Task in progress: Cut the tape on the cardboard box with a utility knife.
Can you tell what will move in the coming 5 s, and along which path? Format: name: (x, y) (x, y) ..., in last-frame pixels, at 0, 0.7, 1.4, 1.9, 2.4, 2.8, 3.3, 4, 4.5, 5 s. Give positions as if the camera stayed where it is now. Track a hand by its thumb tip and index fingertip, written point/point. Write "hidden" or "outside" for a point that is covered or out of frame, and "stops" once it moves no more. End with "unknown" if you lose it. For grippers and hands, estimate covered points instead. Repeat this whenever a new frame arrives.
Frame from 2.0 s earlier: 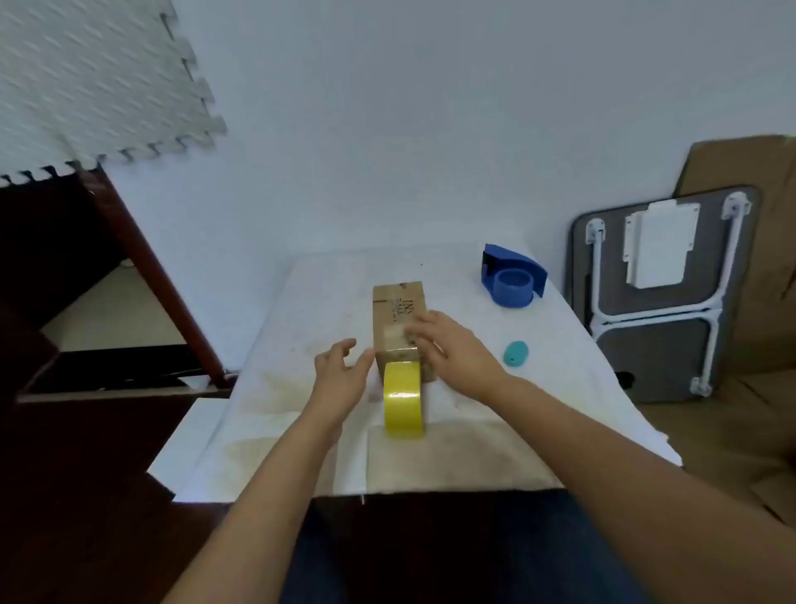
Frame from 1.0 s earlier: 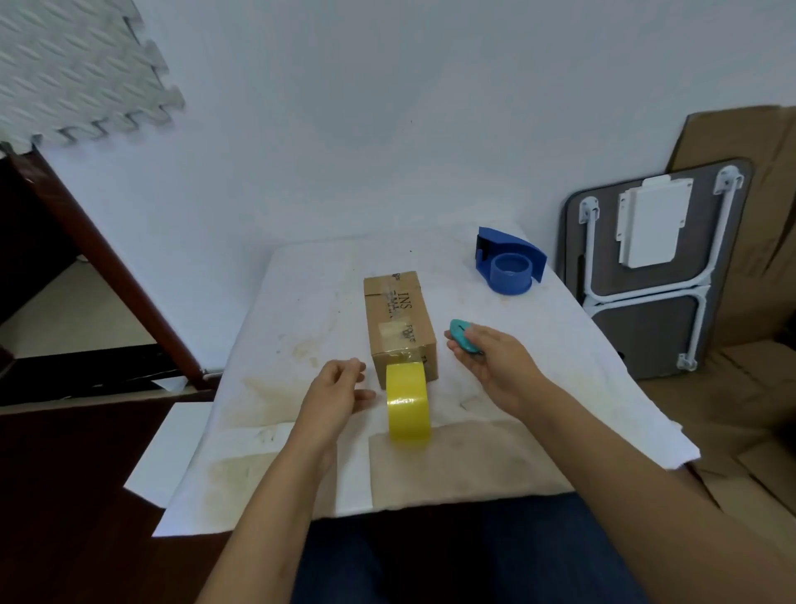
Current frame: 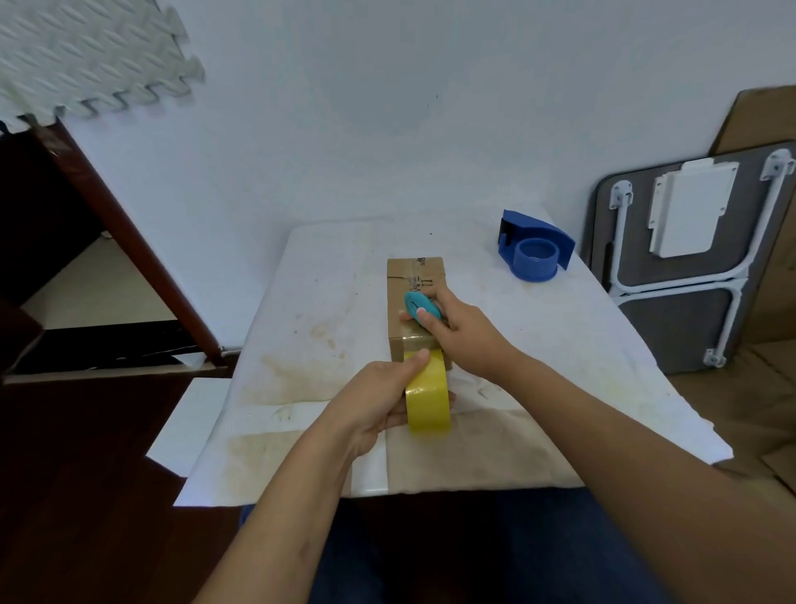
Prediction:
yellow tape roll: (428, 392) (426, 408) (428, 425) (427, 424) (428, 421) (425, 419) (425, 414) (428, 400) stops
small teal utility knife: (423, 306) (423, 310) (426, 308) (426, 308) (439, 292) (444, 282) (446, 286) (432, 323) (452, 315) (438, 329)
small cardboard box: (417, 308) (417, 311) (419, 313) (420, 313) (422, 313) (428, 310) (430, 309) (432, 305) stops
left hand: (427, 350)/(447, 373) (432, 360)/(439, 388) (434, 367)/(436, 400) (431, 372)/(437, 377) (433, 369)/(438, 372) (437, 370)/(442, 374) (439, 366)/(442, 369) (433, 346)/(444, 352) (434, 356)/(447, 354) (429, 353)/(440, 355)
right hand: (418, 307)/(414, 299) (419, 310)/(414, 300) (418, 308)/(414, 299) (419, 305)/(414, 297) (437, 286)/(430, 280) (443, 279)/(434, 276) (442, 283)/(432, 277) (428, 320)/(417, 314) (441, 310)/(441, 315) (432, 326)/(437, 328)

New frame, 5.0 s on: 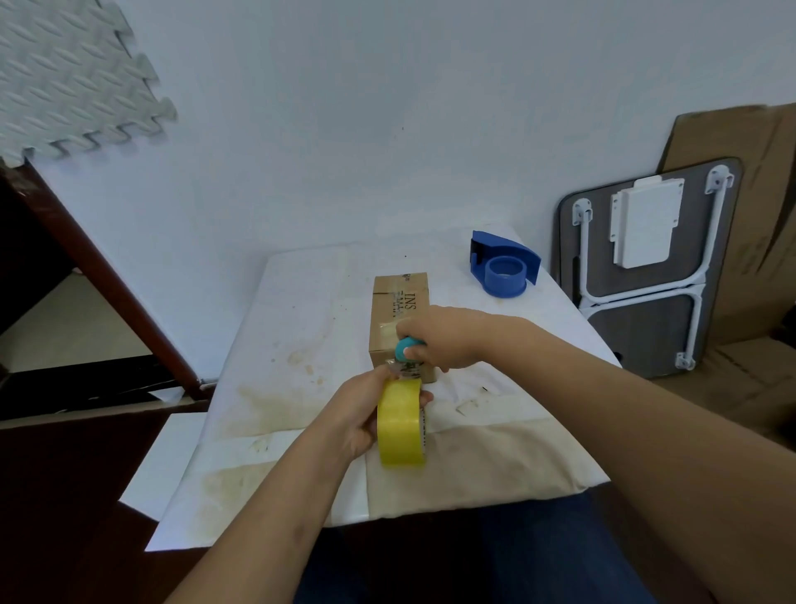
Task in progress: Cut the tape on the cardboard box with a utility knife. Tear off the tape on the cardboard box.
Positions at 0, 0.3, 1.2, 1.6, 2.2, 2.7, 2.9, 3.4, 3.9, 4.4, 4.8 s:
yellow tape roll: (400, 422) (401, 423) (399, 422) (389, 429) (418, 415) (515, 382) (534, 378) (555, 356) (551, 361) stops
small teal utility knife: (409, 350) (404, 356) (404, 366) (419, 363) (468, 363) (528, 381) (545, 375) (528, 381) (520, 345) (468, 302) (443, 309)
left hand: (404, 374)/(416, 374) (404, 376)/(417, 376) (410, 371)/(420, 376) (393, 386)/(410, 392) (414, 381)/(418, 368) (508, 361)/(506, 337) (529, 354)/(527, 335) (509, 364)/(519, 353) (428, 321)/(449, 316) (380, 333)/(407, 324) (417, 331)/(402, 338)
right hand: (405, 347)/(411, 348) (401, 354)/(404, 351) (425, 369)/(419, 357) (429, 362)/(422, 352) (465, 357)/(448, 352) (522, 376)/(508, 374) (540, 372)/(527, 366) (535, 376)/(529, 366) (521, 347)/(510, 337) (468, 315)/(450, 315) (438, 327)/(424, 321)

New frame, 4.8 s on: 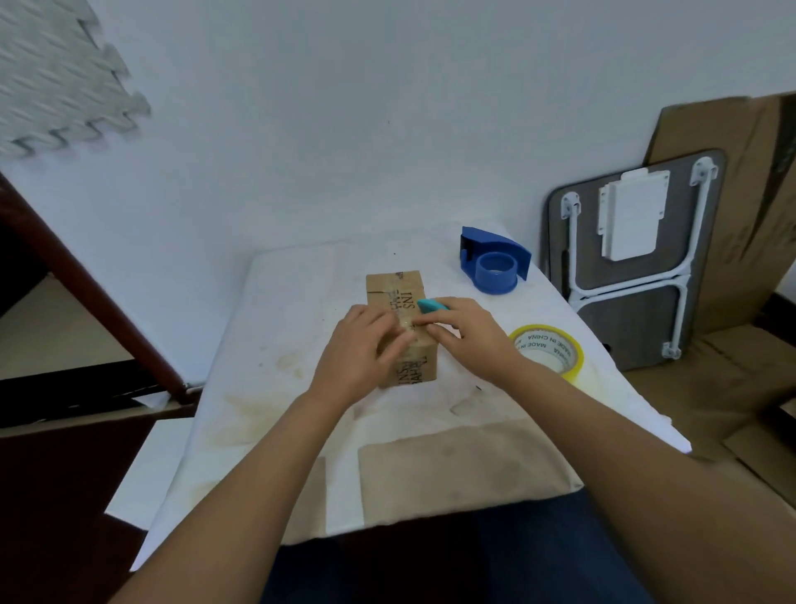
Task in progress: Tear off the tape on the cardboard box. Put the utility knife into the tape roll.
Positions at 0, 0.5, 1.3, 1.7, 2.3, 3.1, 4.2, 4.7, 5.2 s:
yellow tape roll: (544, 356) (544, 356) (544, 356) (544, 356) (544, 356) (540, 361) (484, 354) (475, 364) (476, 379)
small teal utility knife: (434, 309) (434, 311) (434, 311) (434, 311) (432, 313) (542, 337) (515, 342) (507, 349) (510, 339)
small cardboard box: (400, 326) (401, 325) (400, 324) (400, 324) (400, 326) (390, 305) stops
left hand: (408, 332)/(393, 339) (421, 342)/(394, 336) (426, 378)/(398, 335) (416, 373)/(402, 330) (398, 360)/(396, 337) (420, 342)/(434, 313) (444, 290)/(466, 311) (450, 327)/(450, 331) (461, 330)/(456, 335)
right hand: (430, 327)/(415, 321) (428, 328)/(413, 320) (427, 328)/(413, 320) (427, 326)/(413, 319) (425, 328)/(411, 320) (527, 353)/(528, 353) (491, 367)/(491, 350) (486, 374)/(483, 359) (470, 364)/(478, 332)

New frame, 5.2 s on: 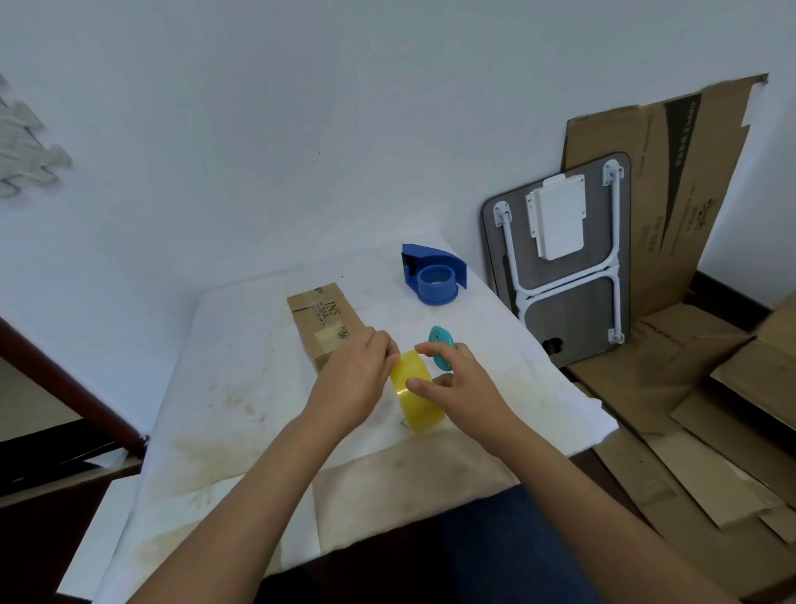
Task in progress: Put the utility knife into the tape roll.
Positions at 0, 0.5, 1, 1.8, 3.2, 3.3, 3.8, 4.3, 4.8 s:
small teal utility knife: (443, 347) (442, 348) (429, 335) (437, 336) stops
left hand: (397, 346)/(394, 350) (404, 349)/(408, 343) (406, 348)/(405, 354) (398, 367)/(402, 351) (395, 358)/(399, 342) (394, 358)/(399, 342) (395, 360)/(400, 345) stops
right hand: (408, 376)/(415, 345) (407, 374)/(414, 347) (402, 365)/(404, 359) (410, 352)/(410, 354) (413, 354)/(410, 351) (412, 356)/(410, 355) (414, 358)/(413, 358) (413, 358)/(415, 357) (413, 363)/(408, 355)

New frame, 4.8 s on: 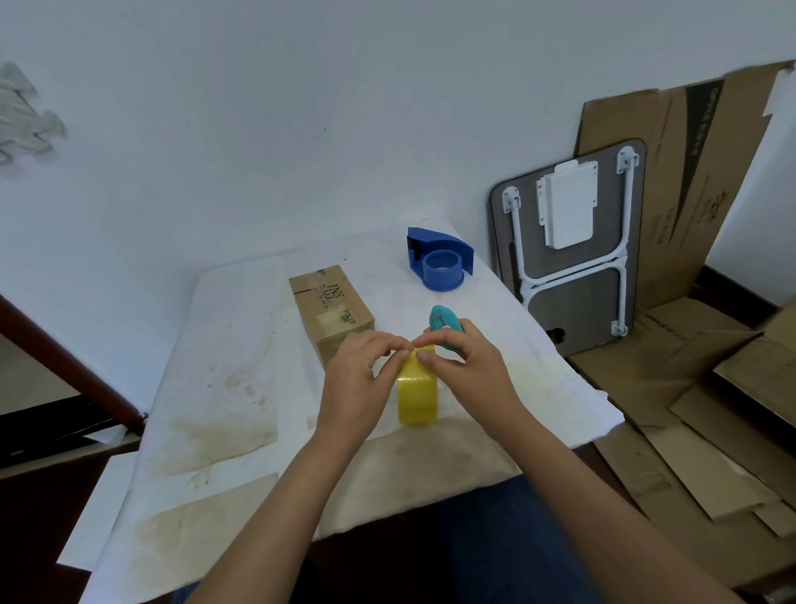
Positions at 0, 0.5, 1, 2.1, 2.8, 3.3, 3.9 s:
yellow tape roll: (418, 387) (413, 393) (412, 392) (408, 392) (487, 324) stops
small teal utility knife: (446, 325) (436, 329) (443, 362) (437, 363) (473, 309) (501, 303) (483, 328)
left hand: (405, 348)/(411, 344) (397, 344)/(399, 336) (394, 355)/(398, 353) (386, 355)/(392, 352) (370, 339)/(382, 338) (379, 348)/(391, 345) (360, 348)/(374, 345)
right hand: (419, 349)/(413, 340) (409, 351)/(410, 353) (403, 381)/(415, 372) (399, 388)/(407, 378) (477, 342)/(468, 312) (502, 303)/(506, 292) (493, 307)/(485, 304)

